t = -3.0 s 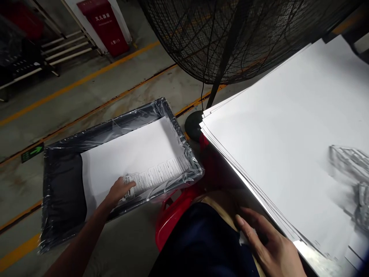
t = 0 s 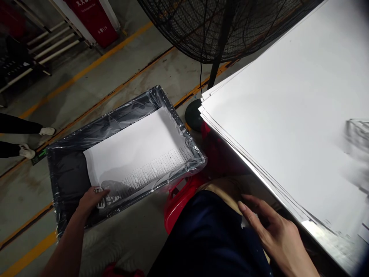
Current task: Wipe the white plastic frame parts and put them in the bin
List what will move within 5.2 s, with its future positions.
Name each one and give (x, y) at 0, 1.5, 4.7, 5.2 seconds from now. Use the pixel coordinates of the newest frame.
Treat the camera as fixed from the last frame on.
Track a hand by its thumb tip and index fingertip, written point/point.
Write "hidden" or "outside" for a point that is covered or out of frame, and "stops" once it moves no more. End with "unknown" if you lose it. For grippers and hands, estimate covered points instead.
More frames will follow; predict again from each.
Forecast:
white plastic frame: (101, 197) hidden (360, 156) outside
small white wiping cloth: (244, 222) (244, 225) outside outside
right hand: (242, 206)/(243, 200) (243, 210)/(244, 203) outside outside

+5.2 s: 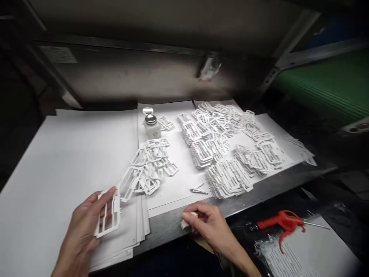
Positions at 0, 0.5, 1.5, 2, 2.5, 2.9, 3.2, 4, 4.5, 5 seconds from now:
white plastic frame: (114, 209) (125, 223) (154, 219) (153, 211) (154, 208) (153, 206) (154, 204) (150, 200) (150, 200) (146, 200)
small white wiping cloth: (187, 221) (185, 213) (169, 199) (162, 238) (159, 238) (160, 238) (156, 229) (167, 232) (156, 226) (173, 226)
right hand: (183, 214)/(182, 217) (184, 212)/(184, 210) (172, 204)/(169, 195) (164, 243)/(157, 239) (161, 242)/(154, 240) (160, 242)/(155, 241) (160, 235)/(157, 237) (165, 236)/(162, 240) (162, 230)/(157, 233) (171, 230)/(167, 231)

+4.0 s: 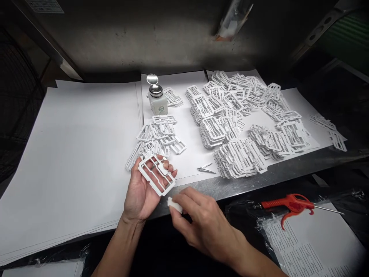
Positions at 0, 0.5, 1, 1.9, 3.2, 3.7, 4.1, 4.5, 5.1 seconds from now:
white plastic frame: (157, 175) (157, 175) (154, 174) (158, 176) (170, 192) (167, 189) (164, 187) (164, 186) (164, 181)
small white wiping cloth: (174, 205) (163, 199) (181, 200) (179, 191) (195, 170) (180, 180) (185, 188) (181, 191) (177, 201)
left hand: (144, 160)/(161, 158) (144, 160)/(160, 158) (141, 159)/(158, 157) (146, 161)/(162, 158) (165, 168)/(183, 170) (161, 166)/(176, 168) (158, 165)/(176, 167) (157, 163)/(173, 164) (154, 161)/(173, 161)
right hand: (173, 208)/(170, 211) (169, 203)/(165, 205) (179, 203)/(174, 204) (180, 196)/(175, 193) (195, 174)/(191, 171) (184, 183)/(179, 180) (186, 190)/(181, 186) (180, 189)/(174, 187) (178, 205)/(173, 204)

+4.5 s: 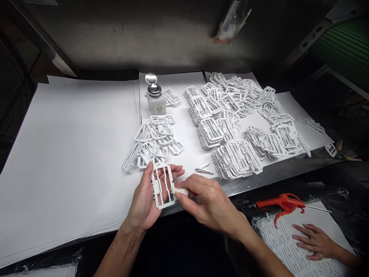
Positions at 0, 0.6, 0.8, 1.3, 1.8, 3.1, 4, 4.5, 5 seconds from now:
white plastic frame: (163, 186) (163, 181) (161, 183) (131, 180) (110, 161) (159, 187) (162, 194) (165, 193) (163, 190)
white plastic frame: (130, 158) (130, 158) (130, 158) (130, 158) (126, 160) (181, 197) (177, 213) (175, 214) (173, 213)
small white wiping cloth: (180, 192) (176, 202) (181, 191) (177, 172) (178, 179) (202, 171) hidden hidden hidden
left hand: (156, 163)/(172, 164) (153, 161)/(172, 161) (151, 162)/(171, 162) (143, 171)/(147, 169) (135, 163)/(122, 156) (181, 186)/(177, 179) (182, 198)/(180, 196) (184, 201)/(177, 202) (183, 199)/(175, 200)
right hand: (179, 189)/(174, 188) (177, 205)/(173, 205) (185, 194)/(180, 191) (175, 173)/(172, 173) (180, 180)/(177, 179) (201, 172)/(199, 171) (194, 188)/(190, 189) (193, 192)/(197, 196) (193, 190)/(198, 193)

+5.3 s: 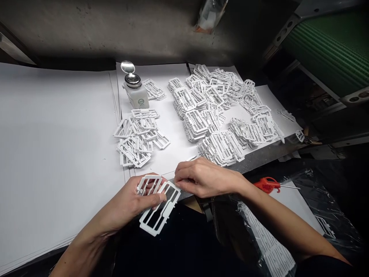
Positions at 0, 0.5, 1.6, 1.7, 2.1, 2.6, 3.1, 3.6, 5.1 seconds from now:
white plastic frame: (148, 186) (151, 187) (150, 185) (150, 186) (148, 184) (145, 182) (134, 181) (130, 179) (149, 186)
white plastic frame: (160, 208) (159, 208) (159, 204) (159, 205) (158, 204) (157, 202) (154, 185) (152, 178) (156, 174)
small white wiping cloth: hidden hidden hidden hidden hidden hidden (181, 164) (172, 190) hidden
left hand: (169, 194)/(161, 196) (169, 195)/(164, 194) (168, 192)/(163, 191) (168, 192)/(163, 191) (166, 192)/(159, 191) (165, 188)/(155, 192) (156, 173)/(155, 177) (152, 169)/(151, 167) (140, 158)/(158, 158)
right hand: (182, 184)/(181, 188) (178, 185)/(185, 188) (177, 183)/(183, 186) (176, 182)/(184, 185) (175, 181)/(183, 184) (179, 180)/(184, 182) (180, 170)/(177, 166) (173, 195)/(166, 190) (170, 190)/(170, 192)

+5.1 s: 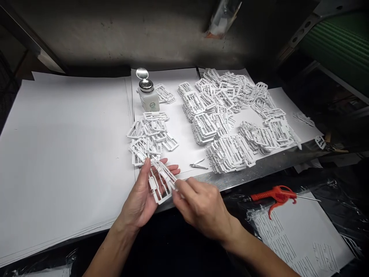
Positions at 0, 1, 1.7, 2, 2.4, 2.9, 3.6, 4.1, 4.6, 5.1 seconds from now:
white plastic frame: (159, 185) (158, 188) (152, 185) (150, 185) (127, 191) (130, 188) (124, 180) (118, 178) (99, 177) (118, 180)
white plastic frame: (165, 175) (159, 186) (153, 184) (151, 183) (130, 190) (133, 186) (126, 178) (119, 176) (100, 176) (120, 179)
small white wiping cloth: hidden (179, 163) (168, 191) (176, 199) (160, 194) (147, 198) (147, 190) (142, 200) (159, 175) (169, 160)
left hand: (151, 159)/(167, 159) (147, 162)/(169, 168) (142, 159)/(162, 163) (139, 160)/(159, 165) (119, 163)/(126, 175) (122, 161)/(134, 171) (101, 160)/(132, 161) (94, 159)/(125, 158) (70, 158)/(106, 154) (126, 164)/(131, 158)
right hand: (179, 191)/(178, 193) (179, 163)/(177, 162) (170, 194)/(165, 191) (176, 202)/(171, 201) (161, 195)/(158, 191) (148, 202)/(140, 202) (146, 194)/(138, 193) (142, 201)/(134, 201) (157, 163)/(161, 170) (162, 151)/(166, 158)

